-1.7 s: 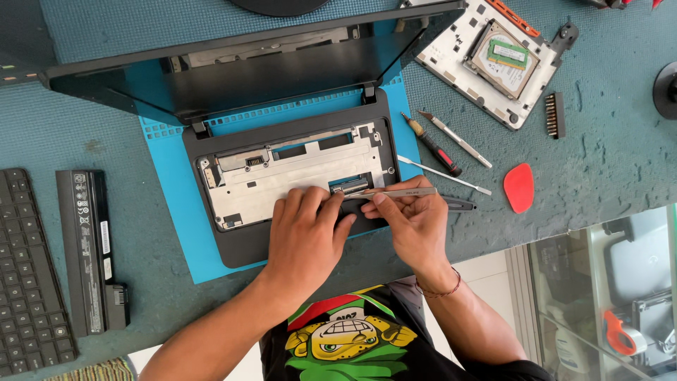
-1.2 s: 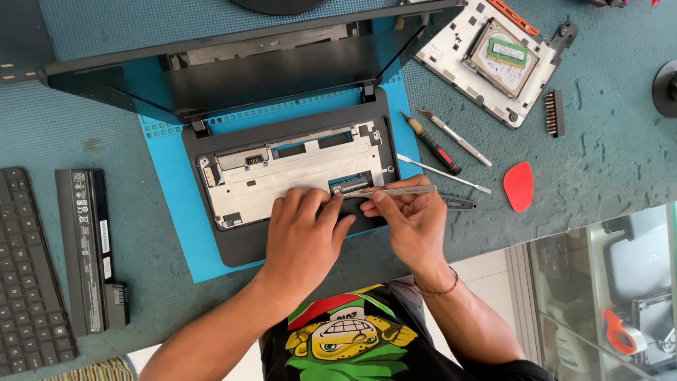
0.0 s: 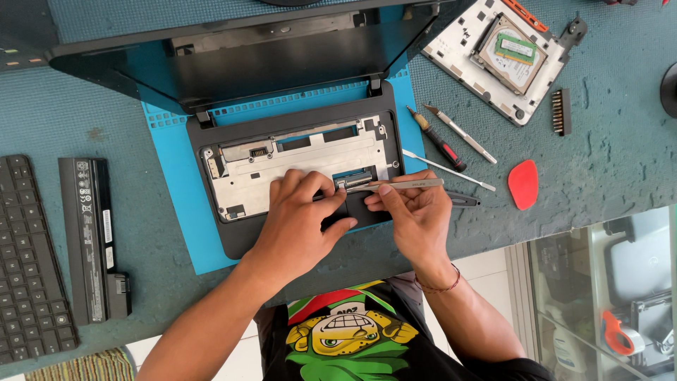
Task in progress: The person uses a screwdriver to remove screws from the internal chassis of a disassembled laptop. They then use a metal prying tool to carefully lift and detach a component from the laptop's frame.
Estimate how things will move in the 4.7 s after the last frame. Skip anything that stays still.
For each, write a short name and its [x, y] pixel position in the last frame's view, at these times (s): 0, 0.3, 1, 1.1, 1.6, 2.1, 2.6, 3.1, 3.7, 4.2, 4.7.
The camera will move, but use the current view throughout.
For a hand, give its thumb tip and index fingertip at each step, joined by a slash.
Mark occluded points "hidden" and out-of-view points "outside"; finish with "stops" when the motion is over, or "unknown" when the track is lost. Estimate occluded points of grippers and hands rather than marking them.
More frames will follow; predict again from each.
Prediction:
left hand: [350, 221]/[346, 198] [353, 225]/[346, 197] [349, 221]/[344, 198] [351, 223]/[343, 197] [348, 218]/[343, 196] [345, 214]/[339, 193] [345, 212]/[339, 196] [344, 207]/[337, 191] [342, 207]/[336, 189] [338, 194]/[342, 188] [338, 189]/[338, 190]

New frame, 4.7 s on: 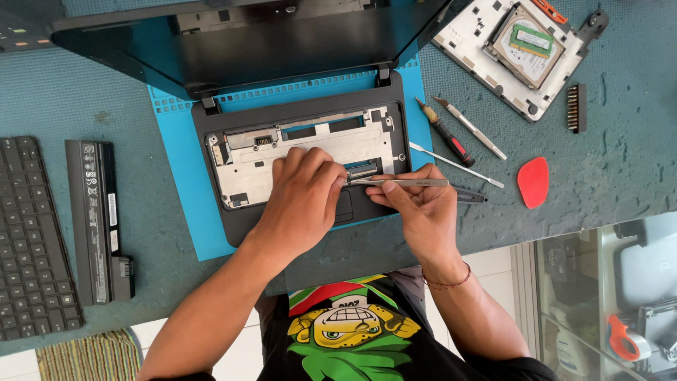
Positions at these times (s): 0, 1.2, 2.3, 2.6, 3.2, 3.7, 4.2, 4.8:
left hand: [342, 180]/[342, 181] [348, 186]/[346, 187] [361, 200]/[348, 180] [362, 199]/[347, 181] [362, 198]/[348, 180] [355, 197]/[346, 182] stops
right hand: [388, 182]/[398, 186] [389, 179]/[397, 177] [389, 180]/[397, 178] [390, 179]/[397, 177] [396, 178]/[404, 176] [398, 177]/[408, 176] [390, 178]/[401, 180] [394, 176]/[404, 175]

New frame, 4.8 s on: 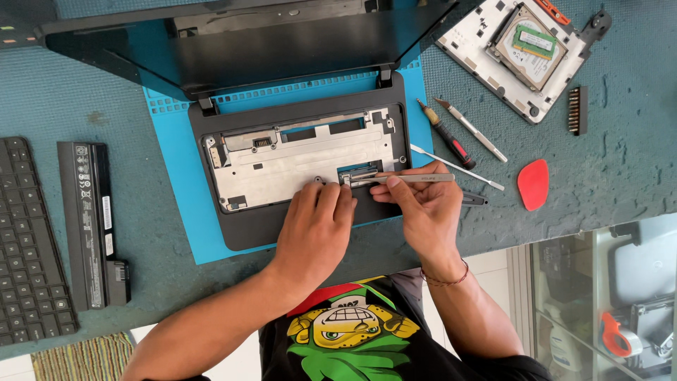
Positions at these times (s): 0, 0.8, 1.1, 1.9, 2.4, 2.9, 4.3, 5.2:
silver metal tweezers: [405, 178] [405, 180] [404, 179] [402, 177] [404, 182] [467, 194] [386, 179] [395, 219]
left hand: [354, 201]/[345, 188] [355, 201]/[342, 189] [350, 196]/[340, 185] [339, 183]/[342, 182] [341, 187]/[337, 194] [339, 186]/[335, 194] [337, 188]/[333, 191] [342, 185]/[336, 193]
right hand: [395, 178]/[405, 177] [393, 181]/[402, 180] [394, 180]/[402, 178] [394, 179]/[403, 174] [401, 182]/[401, 177] [464, 182]/[450, 186] [356, 177]/[350, 177] [364, 203]/[352, 198]

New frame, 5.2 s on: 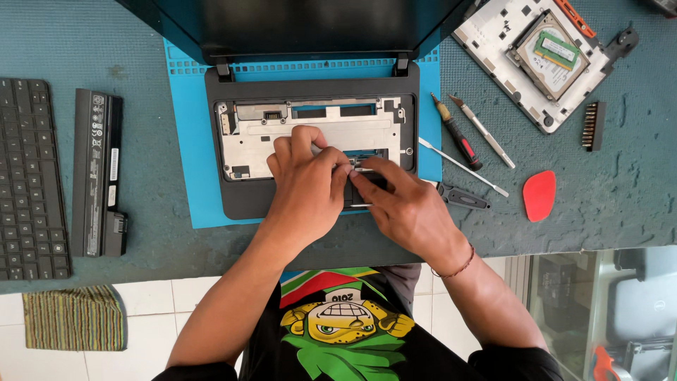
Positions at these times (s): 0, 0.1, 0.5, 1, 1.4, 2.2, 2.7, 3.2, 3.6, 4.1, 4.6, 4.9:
silver metal tweezers: [394, 206] [393, 206] [390, 204] [389, 203] [396, 199] [407, 186] [398, 178] stops
left hand: [345, 169]/[338, 176] [344, 169]/[338, 175] [346, 181]/[341, 174] [349, 193]/[346, 171] [348, 188]/[343, 175] [345, 172]/[339, 176] [344, 173]/[338, 178] [344, 172]/[337, 176] [346, 187]/[353, 174] [353, 187]/[352, 171] stops
right hand: [364, 187]/[353, 181] [362, 188]/[348, 179] [365, 188]/[350, 176] [363, 191]/[348, 175] [365, 187]/[354, 174] [410, 194]/[416, 186] [405, 179]/[396, 172] [401, 176]/[395, 171] stops

